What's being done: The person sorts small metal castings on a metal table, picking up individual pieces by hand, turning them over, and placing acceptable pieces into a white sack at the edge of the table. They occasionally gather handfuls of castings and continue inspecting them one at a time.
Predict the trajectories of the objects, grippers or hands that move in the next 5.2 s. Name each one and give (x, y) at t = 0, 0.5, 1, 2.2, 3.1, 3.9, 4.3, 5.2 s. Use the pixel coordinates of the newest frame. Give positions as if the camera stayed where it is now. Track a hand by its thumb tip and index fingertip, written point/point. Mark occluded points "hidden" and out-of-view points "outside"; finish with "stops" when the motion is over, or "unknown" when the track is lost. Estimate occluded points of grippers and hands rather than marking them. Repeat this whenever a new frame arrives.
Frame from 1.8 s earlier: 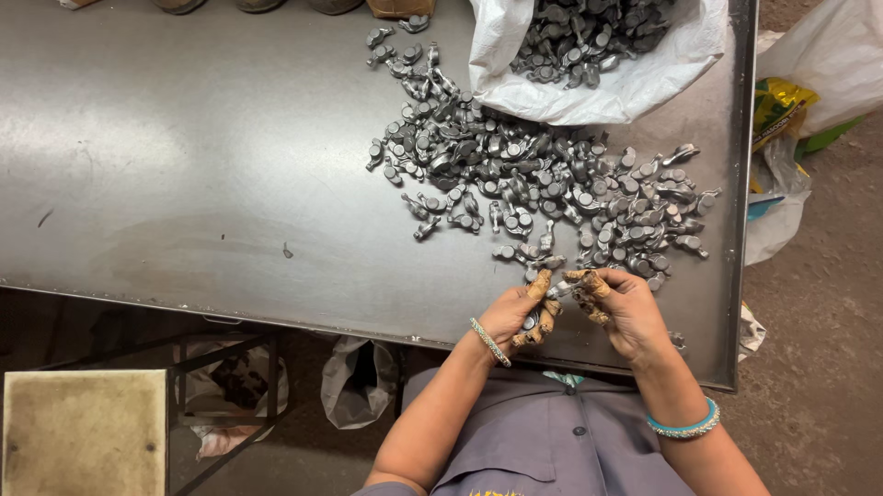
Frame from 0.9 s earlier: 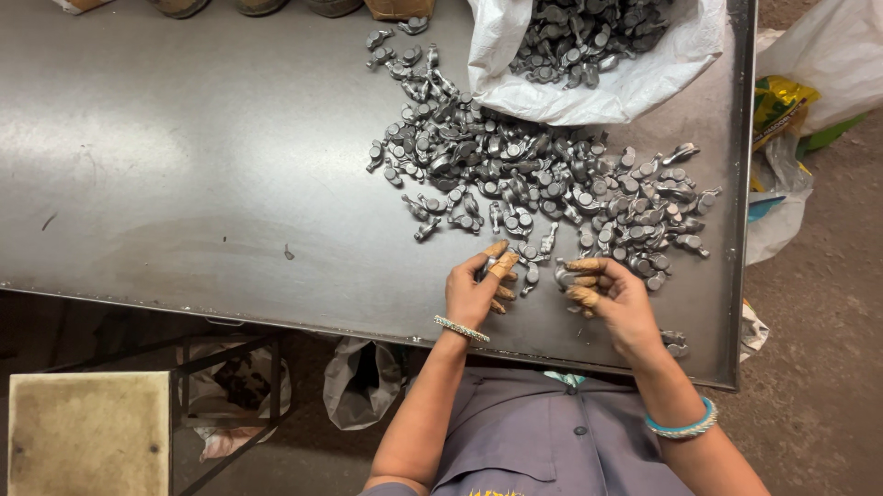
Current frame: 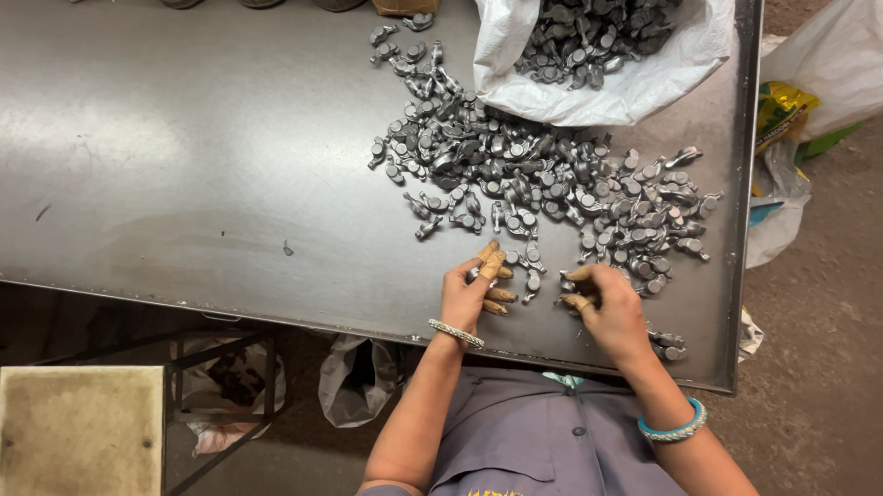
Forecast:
handful of metal castings: (480, 280) (509, 291) (502, 301) (471, 288) (517, 311) hidden hidden hidden
left hand: (495, 262)/(503, 252) (522, 278)/(533, 271) (498, 273)/(514, 270) (458, 253)/(481, 250) (513, 275)/(532, 276) (545, 182)/(528, 153) (458, 242)/(435, 193) (545, 279)/(529, 240)
right hand: (572, 299)/(578, 279) (587, 297)/(576, 275) (551, 269)/(535, 248) (517, 282)/(510, 263) (545, 293)/(547, 275) (527, 301)/(520, 284) (551, 306)/(540, 293) (587, 279)/(593, 264)

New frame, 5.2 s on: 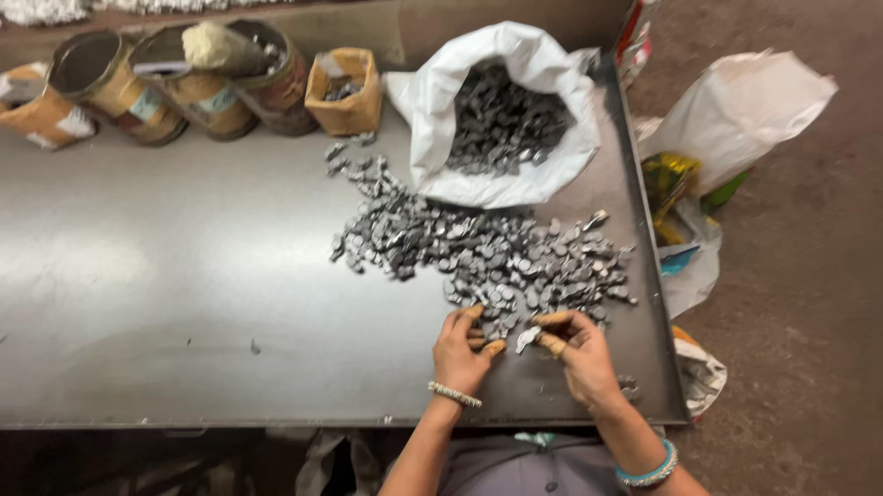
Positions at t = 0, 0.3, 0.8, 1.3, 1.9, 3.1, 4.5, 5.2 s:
stack of white paper: hidden hidden hidden hidden hidden hidden (561, 258) (577, 250)
handful of metal castings: hidden hidden hidden (471, 368) (448, 339) (410, 379) hidden hidden
left hand: (503, 342)/(483, 308) (517, 357)/(494, 315) (507, 354)/(507, 343) (468, 335)/(485, 337) (468, 332)/(459, 316) (428, 365)/(424, 372) (286, 463)/(271, 471) (273, 427)/(277, 429)
right hand: (542, 337)/(544, 322) (546, 333)/(552, 318) (544, 343)/(540, 331) (527, 338)/(519, 314) (534, 359)/(532, 333) (517, 367)/(529, 327) (600, 352)/(618, 329) (630, 298)/(635, 292)

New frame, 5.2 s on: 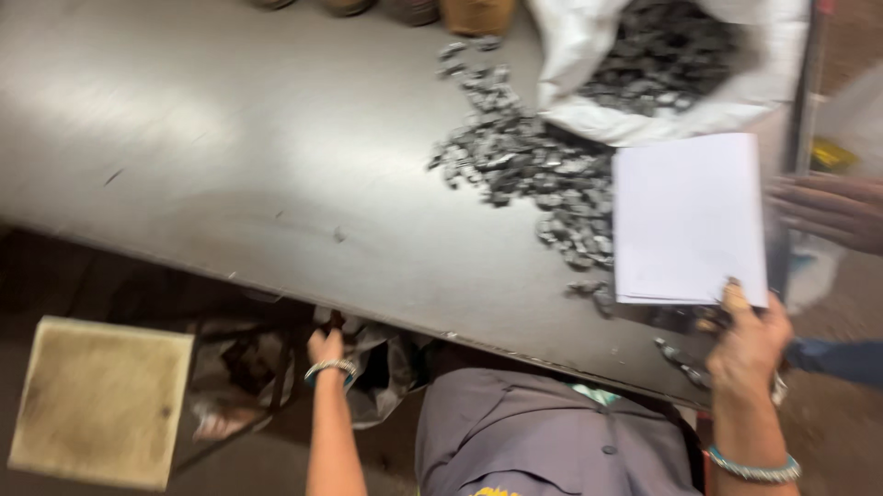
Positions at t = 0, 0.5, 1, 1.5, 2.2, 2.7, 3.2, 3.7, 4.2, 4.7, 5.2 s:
stack of white paper: (687, 220) (611, 214) (542, 208) (526, 209) (317, 343) (317, 306) (317, 306) (317, 306) hidden hidden hidden
dark metal drawer: (262, 296) (262, 296) (263, 290) (271, 291) (234, 316) (264, 329) (272, 329) (261, 299) stops
pile of metal castings: (538, 172) (538, 172) (538, 172) (538, 172) (538, 172) (538, 172) (538, 172) (538, 172) (538, 172) (541, 163) (570, 189)
left hand: (335, 312)/(336, 316) (267, 293)/(285, 301) (260, 283)/(260, 273) (238, 280)/(250, 272) (225, 385)/(256, 376) (277, 386)/(284, 388) (280, 390)/(285, 394) (271, 327)/(275, 330) (271, 300)/(272, 311) (431, 217)/(369, 178) (481, 228)/(453, 161)

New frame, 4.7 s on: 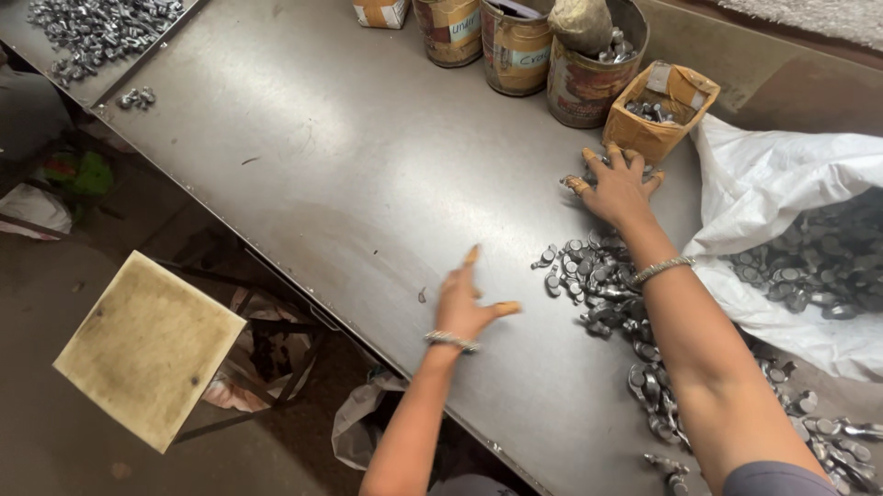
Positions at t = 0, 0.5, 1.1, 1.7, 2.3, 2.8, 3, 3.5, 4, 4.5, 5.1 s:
pile of metal castings: (655, 310) (675, 347) (701, 404) (713, 399) stops
handful of metal castings: hidden hidden hidden hidden hidden hidden (612, 466) (622, 465) (583, 430) (593, 465) (592, 461)
left hand: (517, 312)/(471, 249) (561, 340)/(557, 262) (590, 471)/(564, 373) (596, 390)/(581, 307) outside/(632, 460) outside/(645, 449) outside/(642, 461) (658, 485)/(665, 470) (571, 410)/(580, 404) (597, 427)/(614, 434) (625, 491)/(633, 445)
right hand: (563, 179)/(579, 146) (571, 260)/(582, 236) (667, 477)/(669, 438) outside outside outside outside outside outside/(678, 478) outside/(653, 472) outside

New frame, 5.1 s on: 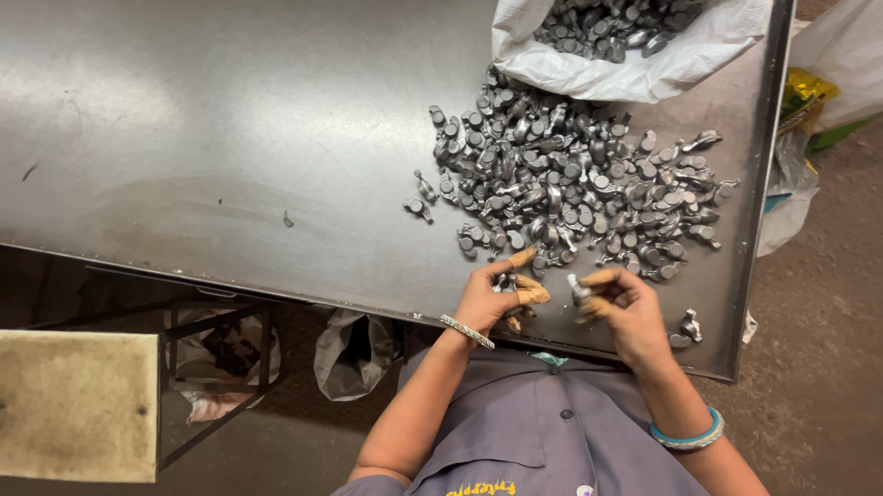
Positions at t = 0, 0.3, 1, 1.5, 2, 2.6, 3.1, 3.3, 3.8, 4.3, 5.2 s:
handful of metal castings: (506, 285) (519, 289) (532, 289) (503, 275) (511, 288) (517, 296) (500, 298) (511, 301) (545, 272) hidden hidden
small metal casting: (578, 291) (613, 283) (576, 287) hidden hidden hidden hidden hidden hidden hidden hidden
small metal casting: hidden hidden hidden hidden hidden (564, 279) (568, 288) (589, 286) (573, 253) hidden hidden
left hand: (537, 294)/(535, 255) (550, 300)/(551, 264) (560, 288)/(561, 275) (492, 259)/(497, 253) (506, 258)/(522, 257) (509, 256)/(531, 267) (491, 261)/(513, 265) (505, 265)/(528, 271) (553, 229)/(566, 233) (606, 157)/(603, 124) (522, 266)/(522, 258)
right hand: (582, 298)/(584, 283) (631, 278)/(602, 277) (593, 284)/(580, 280) (551, 295)/(563, 267) (611, 278)/(592, 275) (575, 286)/(575, 250) (576, 296)/(576, 281) (602, 284)/(582, 279) (585, 267)/(590, 247) (586, 259)/(598, 244) (557, 265)/(540, 240)

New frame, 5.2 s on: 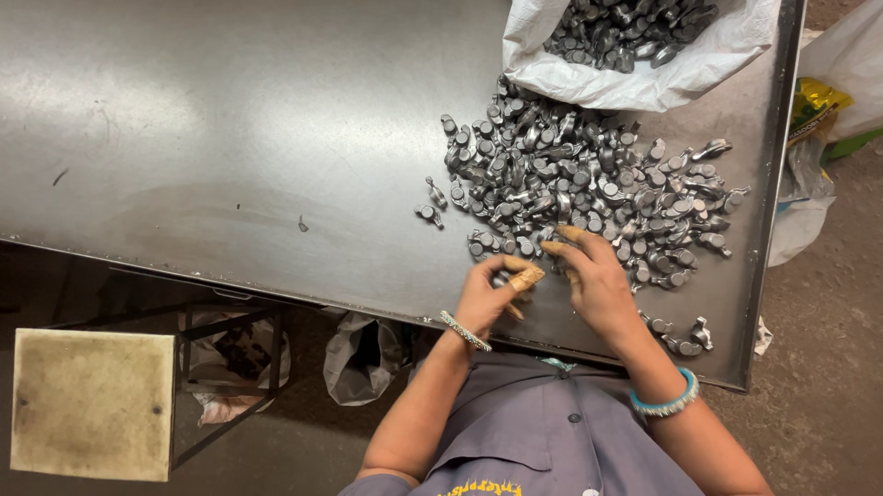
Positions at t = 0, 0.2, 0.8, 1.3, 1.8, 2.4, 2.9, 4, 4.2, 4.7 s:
handful of metal castings: (502, 281) (458, 261) (491, 281) (520, 300) (495, 291) (505, 293) (536, 306) (517, 294) (535, 300) (507, 290)
left hand: (531, 272)/(531, 264) (496, 267)/(472, 233) (516, 286)/(505, 262) (524, 269)/(538, 281) (528, 287)/(518, 256) (541, 292)/(529, 260) (542, 273)/(559, 279) (516, 259)/(541, 271) (523, 259)/(553, 272) (504, 258)/(528, 259)
right hand: (566, 271)/(549, 246) (559, 282)/(541, 260) (613, 292)/(592, 282) (574, 274)/(548, 242) (581, 306)/(577, 275) (609, 292)/(603, 273) (609, 289)/(590, 271) (606, 289)/(601, 270) (582, 285)/(572, 265) (583, 267)/(578, 245)

